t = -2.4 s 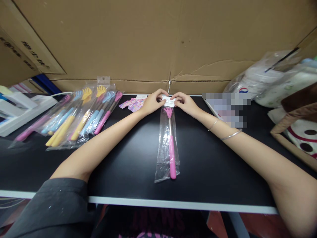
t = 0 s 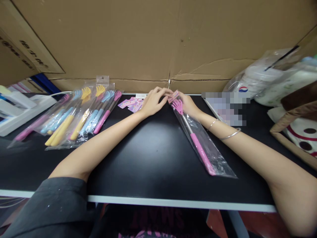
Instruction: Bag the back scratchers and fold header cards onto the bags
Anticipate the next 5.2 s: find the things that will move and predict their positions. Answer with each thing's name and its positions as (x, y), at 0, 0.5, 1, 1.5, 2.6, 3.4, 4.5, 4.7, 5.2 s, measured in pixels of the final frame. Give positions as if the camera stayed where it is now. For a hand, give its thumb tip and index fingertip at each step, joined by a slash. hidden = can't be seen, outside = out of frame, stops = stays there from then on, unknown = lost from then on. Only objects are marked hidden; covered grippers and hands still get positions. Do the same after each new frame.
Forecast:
pink back scratcher in clear bag: (194, 137) (193, 137) (193, 139) (190, 136) (168, 134) stops
pink and white header card: (173, 97) (171, 99) (168, 103) (169, 99) stops
left hand: (168, 96)/(172, 94) (169, 98)/(170, 97) (169, 99)/(170, 98) (167, 97)/(167, 96) (164, 95)/(165, 95) (159, 94)/(164, 94) stops

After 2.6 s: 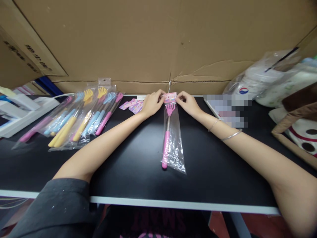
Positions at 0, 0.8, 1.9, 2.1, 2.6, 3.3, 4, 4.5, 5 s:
pink back scratcher in clear bag: (169, 135) (170, 137) (170, 136) (170, 136) (170, 136) (171, 137) (168, 138) (172, 142) (172, 142)
pink and white header card: (170, 99) (169, 99) (169, 98) (169, 98) (169, 99) (169, 99) (168, 100) (169, 103) (168, 105)
left hand: (165, 97)/(165, 96) (160, 96)/(165, 96) (162, 95)/(165, 95) (162, 96)/(165, 95) (162, 96)/(165, 95) (164, 96)/(165, 96) (162, 95)/(162, 99) (164, 100)/(160, 103) (164, 100)/(159, 104)
right hand: (174, 99)/(177, 100) (174, 101)/(175, 103) (175, 101)/(175, 103) (175, 101)/(175, 103) (174, 101)/(175, 103) (174, 101)/(175, 103) (174, 101)/(175, 104) (174, 102)/(175, 106) (173, 103)/(174, 107)

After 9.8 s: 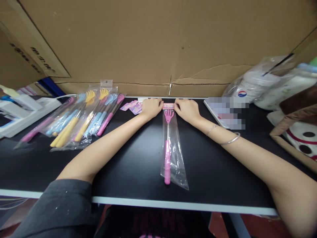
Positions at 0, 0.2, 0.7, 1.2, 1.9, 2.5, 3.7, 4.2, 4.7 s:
pink back scratcher in clear bag: (169, 144) (169, 144) (166, 146) (177, 144) (182, 123) stops
pink and white header card: (169, 106) (168, 106) (167, 105) (168, 106) (175, 96) stops
pink and white header card: hidden hidden hidden hidden hidden hidden (144, 101) (146, 99) (183, 101)
left hand: (162, 102)/(159, 104) (163, 101)/(159, 105) (163, 102)/(160, 104) (163, 101)/(160, 104) (163, 102)/(160, 104) (145, 98)/(145, 97) (141, 104)/(138, 100) (143, 100)/(140, 99) (179, 94)/(176, 96)
right hand: (175, 104)/(176, 106) (173, 104)/(174, 107) (161, 131)/(163, 130) (176, 145)/(170, 139) (182, 122)/(174, 118) (175, 143)/(174, 145) (168, 163)/(168, 167) stops

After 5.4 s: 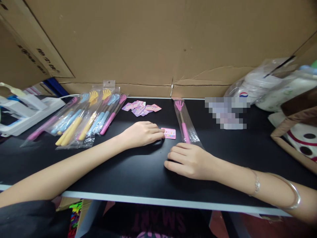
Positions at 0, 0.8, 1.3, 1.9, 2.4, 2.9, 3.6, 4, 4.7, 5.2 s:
pink and white header card: (169, 134) (166, 128) (166, 128) (166, 128) (167, 127) (166, 127) (168, 129) (167, 143) (177, 153) (173, 146)
yellow back scratcher in clear bag: (94, 115) (94, 115) (94, 116) (96, 113) (134, 129) (145, 145) (150, 152) (152, 156) stops
left hand: (161, 138)/(160, 136) (147, 120)/(149, 117) (117, 106)/(106, 99) (107, 91)/(107, 85) (143, 106)/(146, 102) (153, 128)/(155, 114) (153, 134)/(159, 125) (155, 135)/(160, 128) (156, 137)/(159, 128) (158, 136)/(161, 128)
right hand: (171, 160)/(169, 164) (175, 139)/(168, 134) (175, 138)/(168, 134) (174, 139)/(168, 134) (174, 138)/(168, 134) (174, 139)/(169, 134) (175, 139)/(170, 135) (172, 151)/(172, 152) (177, 156)/(175, 151) (176, 151)/(171, 150)

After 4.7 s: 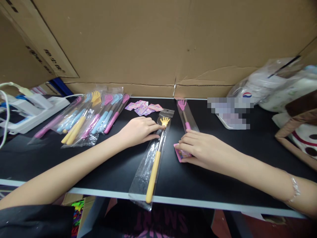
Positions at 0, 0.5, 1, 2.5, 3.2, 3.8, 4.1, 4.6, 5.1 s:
pink and white header card: (180, 153) (177, 145) (181, 140) (186, 123) (192, 111) (194, 110) (193, 109) (183, 102) (182, 99)
yellow back scratcher in clear bag: (157, 155) (158, 155) (159, 155) (173, 160) stops
left hand: (159, 136)/(162, 128) (161, 135)/(164, 128) (157, 132)/(165, 128) (171, 146)/(171, 131) (171, 113)/(174, 110) (171, 102)/(170, 106) (169, 102)/(171, 103) (169, 100)/(172, 101) (171, 105)/(174, 98)
right hand: (181, 156)/(178, 151) (179, 151)/(174, 150) (185, 133)/(179, 138) (190, 118)/(186, 120) (195, 112)/(194, 109) (195, 109)/(195, 110) (194, 108)/(195, 113) (183, 101)/(186, 104) (180, 102)/(186, 101)

